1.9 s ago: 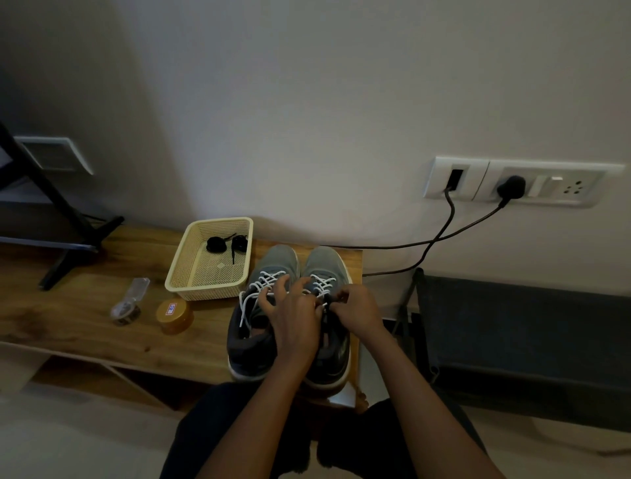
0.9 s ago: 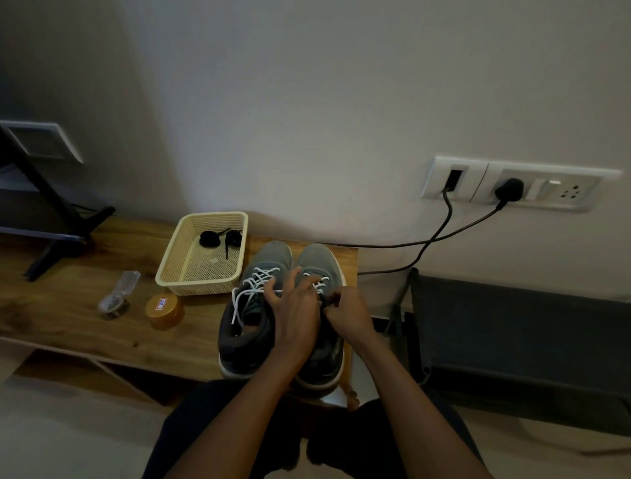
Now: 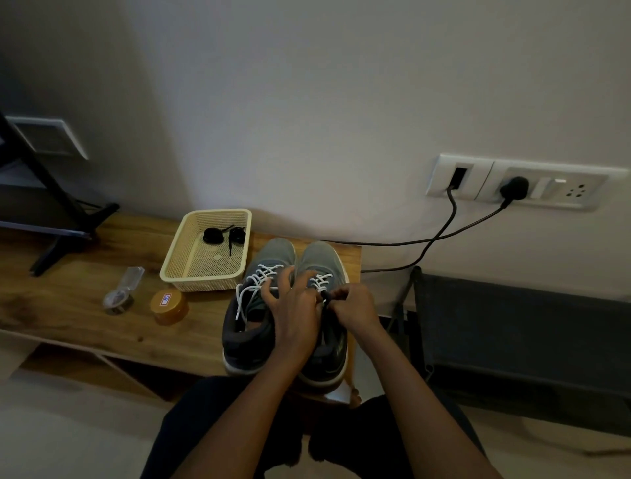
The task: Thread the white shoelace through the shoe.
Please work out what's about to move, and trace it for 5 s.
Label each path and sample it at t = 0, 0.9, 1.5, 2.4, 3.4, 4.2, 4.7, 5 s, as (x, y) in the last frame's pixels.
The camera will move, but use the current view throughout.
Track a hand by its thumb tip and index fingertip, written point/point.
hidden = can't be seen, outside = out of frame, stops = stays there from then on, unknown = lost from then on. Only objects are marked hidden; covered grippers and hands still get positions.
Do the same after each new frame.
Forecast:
left hand: (320, 294)/(322, 289) (324, 290)/(328, 276) (320, 297)/(323, 296) (312, 294)/(326, 283) (320, 301)/(323, 302) (324, 293)/(323, 291) (300, 279)/(303, 272) (311, 295)/(292, 289)
right hand: (330, 304)/(324, 303) (333, 310)/(323, 309) (332, 307)/(324, 304) (331, 310)/(323, 307) (336, 294)/(331, 292) (339, 294)/(334, 297) (340, 288)/(336, 281) (329, 294)/(328, 294)

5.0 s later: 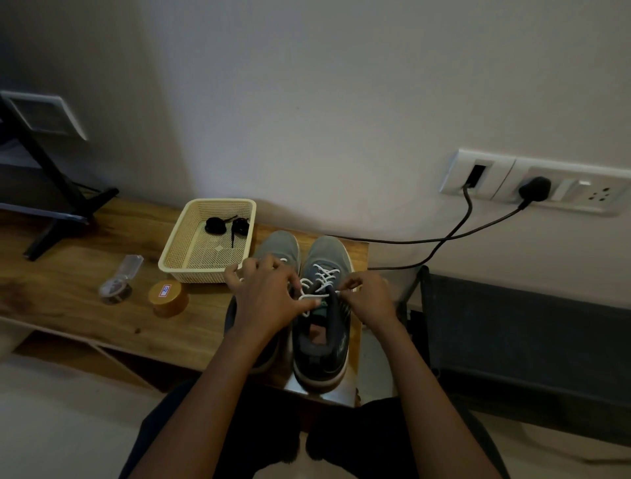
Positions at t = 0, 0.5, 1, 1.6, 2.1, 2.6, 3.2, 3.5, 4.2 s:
left hand: (317, 293)/(298, 286) (308, 246)/(299, 267) (310, 268)/(309, 271) (328, 294)/(327, 292) (318, 290)/(319, 285) (315, 290)/(318, 280) (314, 291)/(313, 284) (315, 286)/(309, 279) (322, 294)/(319, 271)
right hand: (335, 292)/(335, 292) (341, 298)/(340, 301) (341, 300)/(342, 305) (346, 311)/(345, 314) (355, 297)/(352, 290) (352, 297)/(354, 303) (397, 308)/(395, 308) (338, 295)/(340, 292) (333, 288)/(333, 282)

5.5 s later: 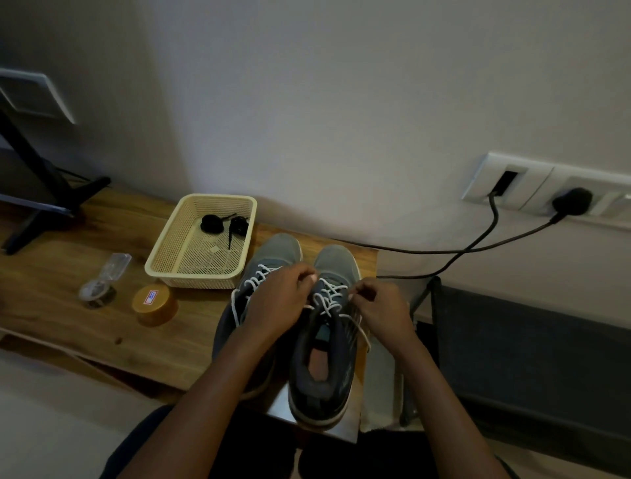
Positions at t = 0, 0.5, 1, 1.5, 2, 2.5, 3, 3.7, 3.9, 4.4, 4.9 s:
grey sneaker: (325, 336) (326, 332) (327, 331) (326, 330) (329, 335) (331, 332) (333, 329) (333, 326) (333, 327) (332, 333) (332, 333)
left hand: (314, 272)/(318, 276) (326, 295)/(327, 297) (319, 285)/(321, 289) (323, 282)/(327, 283) (341, 328)/(327, 267) (315, 300)/(307, 258) (310, 292)/(307, 248) (308, 294)/(302, 245) (325, 298)/(312, 255) (327, 256)/(331, 253) (325, 229)/(335, 237)
right hand: (347, 293)/(344, 296) (332, 295)/(330, 298) (344, 296)/(343, 301) (340, 286)/(342, 292) (335, 308)/(342, 290) (319, 322)/(333, 297) (322, 321)/(348, 304) (348, 316)/(358, 298) (340, 301)/(357, 292) (353, 269)/(347, 265) (330, 275)/(330, 276)

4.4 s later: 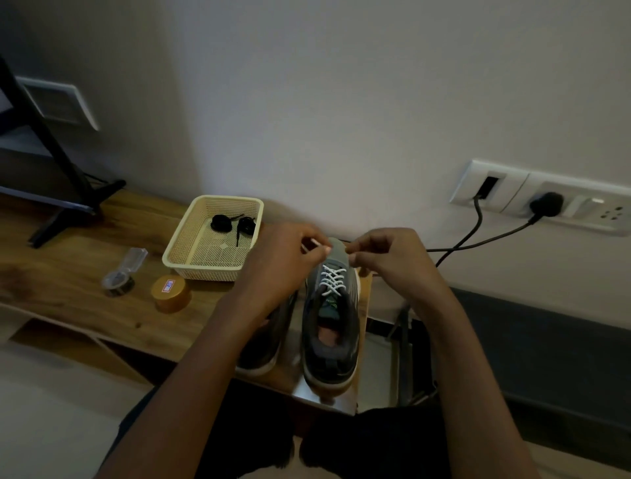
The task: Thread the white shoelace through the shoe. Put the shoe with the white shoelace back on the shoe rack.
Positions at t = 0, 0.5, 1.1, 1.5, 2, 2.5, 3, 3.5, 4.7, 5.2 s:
grey sneaker: (331, 316) (331, 316) (331, 316) (331, 316) (331, 316) (331, 316) (331, 316) (331, 312) outside outside
white shoelace: (332, 281) (331, 281) (331, 286) (332, 281) (330, 285) (330, 285) (330, 280) (499, 318) stops
left hand: (330, 245)/(333, 243) (328, 220)/(337, 226) (311, 295)/(310, 278) (322, 294)/(322, 290) (323, 296)/(322, 278) (322, 294)/(319, 293) (325, 297)/(315, 289) (258, 351)/(260, 323) (558, 237)/(572, 213) outside
right hand: (352, 257)/(346, 253) (332, 260)/(332, 260) (345, 323)/(333, 325) (324, 315)/(327, 327) (349, 301)/(345, 290) (346, 311)/(352, 310) (341, 312)/(343, 321) (328, 374)/(328, 341) outside outside

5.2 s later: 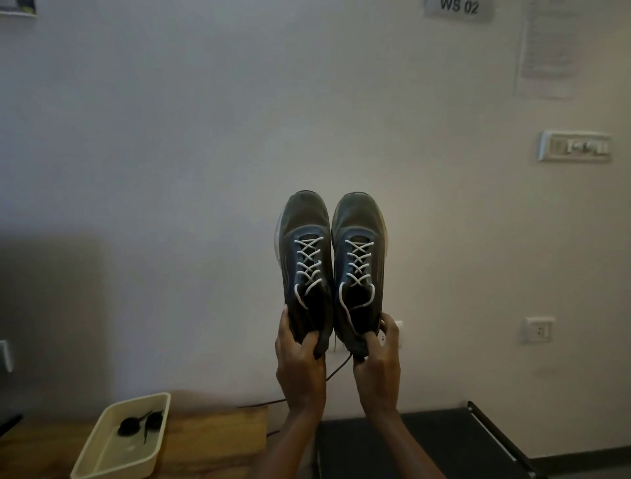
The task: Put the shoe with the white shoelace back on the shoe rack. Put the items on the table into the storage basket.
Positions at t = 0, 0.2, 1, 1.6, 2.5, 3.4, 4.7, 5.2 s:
grey sneaker: (359, 272) (370, 285) (386, 456) (389, 471) (394, 452) stops
grey sneaker: (306, 270) (322, 284) (348, 429) (349, 443) (344, 441) hidden hidden hidden
cream plastic storage basket: (123, 439) (123, 439) (123, 439) (123, 439) (123, 439) (123, 439) (133, 442) (135, 451)
small orange jar: outside outside outside outside outside outside (119, 454) (119, 454)
small clear round container: outside outside outside outside outside outside outside (33, 476)
left hand: (327, 347)/(317, 331) (342, 359)/(336, 347) outside/(357, 463) outside/(362, 460) (292, 436)/(292, 424) outside (100, 450)/(90, 441) (49, 470)/(33, 467)
right hand: (353, 351)/(355, 330) (367, 363)/(370, 341) outside/(389, 477) outside/(394, 469) (318, 437)/(318, 431) (157, 476)/outside (148, 472)/(146, 466) (152, 453)/(148, 453)

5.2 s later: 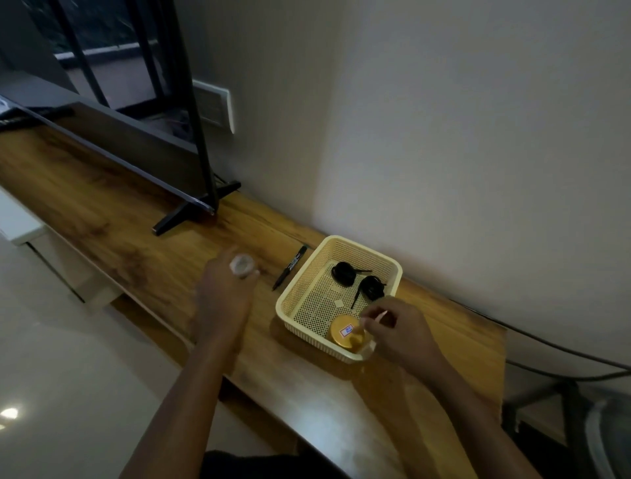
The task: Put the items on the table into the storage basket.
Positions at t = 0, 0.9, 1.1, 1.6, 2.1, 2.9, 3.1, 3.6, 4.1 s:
small clear round container: (242, 266) (308, 317) stops
clear flat plastic case: (240, 271) (241, 270) (241, 259) (353, 260) (317, 294) hidden hidden hidden (322, 292)
black marker pen: (290, 268) (290, 268) (290, 268) (290, 267) (290, 266) (355, 271) (347, 290) (353, 297) (353, 297)
left hand: (255, 267)/(242, 254) (244, 280)/(230, 269) (241, 258)/(234, 261) (314, 247)/(309, 243) (276, 278)/(270, 273) (341, 286)/(334, 282) (342, 305)/(332, 296) (321, 271)/(324, 263) (297, 295)/(295, 295)
right hand: (361, 320)/(358, 319) (306, 303)/(314, 308) (308, 301)/(317, 308) (350, 253)/(356, 244) (319, 290)/(322, 286) (374, 257)/(376, 250) (362, 268)/(365, 266) (375, 260)/(375, 253) (373, 319)/(378, 296)

